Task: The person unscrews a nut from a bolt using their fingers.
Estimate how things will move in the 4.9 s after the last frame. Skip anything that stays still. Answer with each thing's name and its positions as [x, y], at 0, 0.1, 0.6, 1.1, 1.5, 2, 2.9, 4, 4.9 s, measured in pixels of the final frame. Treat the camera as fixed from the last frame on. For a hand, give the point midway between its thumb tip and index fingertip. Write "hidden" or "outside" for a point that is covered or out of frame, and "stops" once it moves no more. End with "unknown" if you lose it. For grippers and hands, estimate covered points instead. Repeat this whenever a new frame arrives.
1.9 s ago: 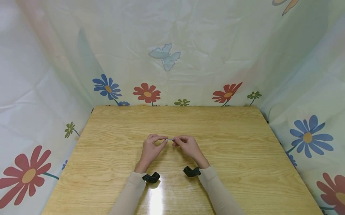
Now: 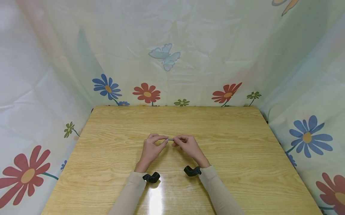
small metal nut: [174, 140] [173, 140] [173, 139] [174, 139] [175, 140] [174, 140] [179, 136] [180, 142] [180, 143]
right hand: [181, 140] [180, 140] [180, 139] [181, 137] [182, 139] [181, 139] [186, 136] [186, 144] [187, 145]

